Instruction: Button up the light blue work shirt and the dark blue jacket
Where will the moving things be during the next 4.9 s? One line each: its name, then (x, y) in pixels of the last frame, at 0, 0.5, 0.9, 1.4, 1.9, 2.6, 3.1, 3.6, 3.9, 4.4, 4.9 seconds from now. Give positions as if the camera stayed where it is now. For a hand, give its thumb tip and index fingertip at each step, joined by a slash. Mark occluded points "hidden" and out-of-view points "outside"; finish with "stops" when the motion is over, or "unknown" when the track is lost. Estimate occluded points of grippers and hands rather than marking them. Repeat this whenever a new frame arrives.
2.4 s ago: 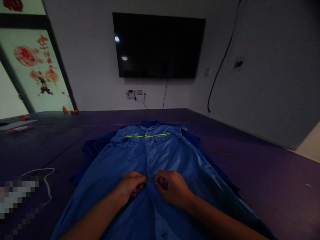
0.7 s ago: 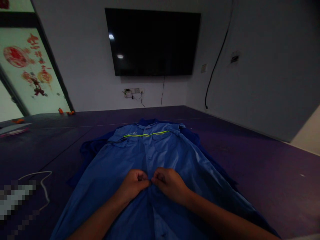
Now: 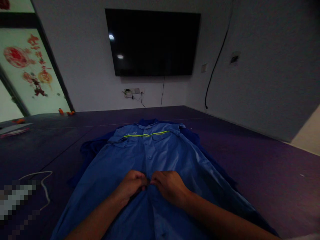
left hand: (150, 181)/(145, 188) (148, 185)/(146, 188) (151, 185)/(149, 185) (155, 234)/(153, 223) outside/(152, 229) outside (156, 197)/(151, 193) (160, 205)/(152, 199) (157, 198)/(150, 195) (156, 202)/(151, 196) (157, 199)/(151, 197)
right hand: (152, 182)/(152, 182) (153, 179)/(154, 183) (153, 178)/(155, 182) (153, 223)/(168, 211) (164, 235)/(173, 224) (168, 220)/(175, 211) (161, 182)/(167, 185) (156, 182)/(162, 190) (161, 207)/(169, 194) (156, 192)/(164, 193) (163, 196)/(168, 193)

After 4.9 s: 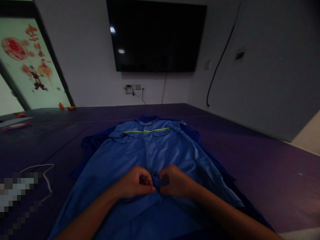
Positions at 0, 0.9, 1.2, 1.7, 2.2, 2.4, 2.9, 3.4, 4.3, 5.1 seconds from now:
left hand: (157, 193)/(151, 191) (152, 187)/(149, 188) (151, 188)/(150, 189) (152, 188)/(150, 188) (150, 192)/(147, 187) (150, 191)/(148, 186) (147, 190)/(148, 187) (146, 186)/(146, 184) (149, 187)/(149, 187) (147, 190)/(147, 191)
right hand: (162, 190)/(168, 187) (160, 185)/(156, 186) (155, 193)/(157, 189) (151, 193)/(156, 190) (153, 185)/(156, 187) (153, 183)/(155, 186) (153, 187)/(156, 187) (153, 185)/(154, 186) stops

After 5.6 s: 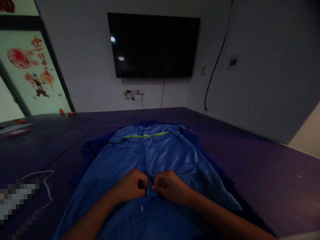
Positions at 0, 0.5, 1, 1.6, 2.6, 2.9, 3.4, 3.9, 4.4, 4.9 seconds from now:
left hand: (145, 193)/(145, 196) (147, 193)/(147, 198) (146, 195)/(148, 198) (147, 195)/(151, 191) (146, 193)/(151, 194) (147, 194)/(151, 194) (147, 195)/(151, 193) (146, 194)/(150, 193) (147, 193)/(151, 192) (149, 191)/(148, 190)
right hand: (153, 189)/(154, 189) (154, 191)/(155, 193) (155, 192)/(156, 193) (156, 194)/(157, 193) (153, 196)/(156, 193) (154, 195)/(156, 192) (157, 193)/(156, 191) (157, 195)/(158, 193) (157, 196)/(158, 195) (154, 205)/(158, 199)

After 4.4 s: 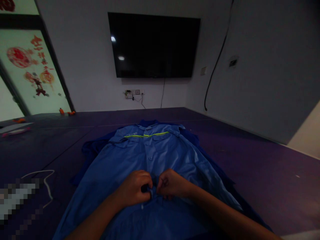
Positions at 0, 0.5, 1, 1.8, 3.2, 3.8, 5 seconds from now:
right hand: (157, 195)/(158, 195) (154, 205)/(158, 198) (162, 194)/(160, 196) (161, 200)/(163, 202) (159, 193)/(157, 197) (158, 194)/(161, 199) (156, 189)/(157, 191)

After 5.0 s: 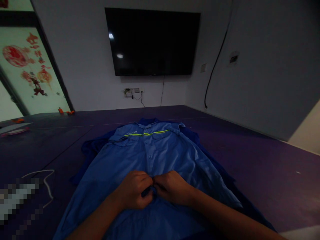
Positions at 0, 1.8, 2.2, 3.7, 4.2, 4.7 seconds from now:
light blue work shirt: (151, 167) (152, 161) (152, 162) hidden outside (245, 147)
left hand: (150, 192)/(150, 192) (141, 163)/(145, 160) (129, 129)/(123, 124) unknown
right hand: (156, 187)/(158, 189) (188, 158)/(179, 153) (171, 125)/(171, 122) unknown

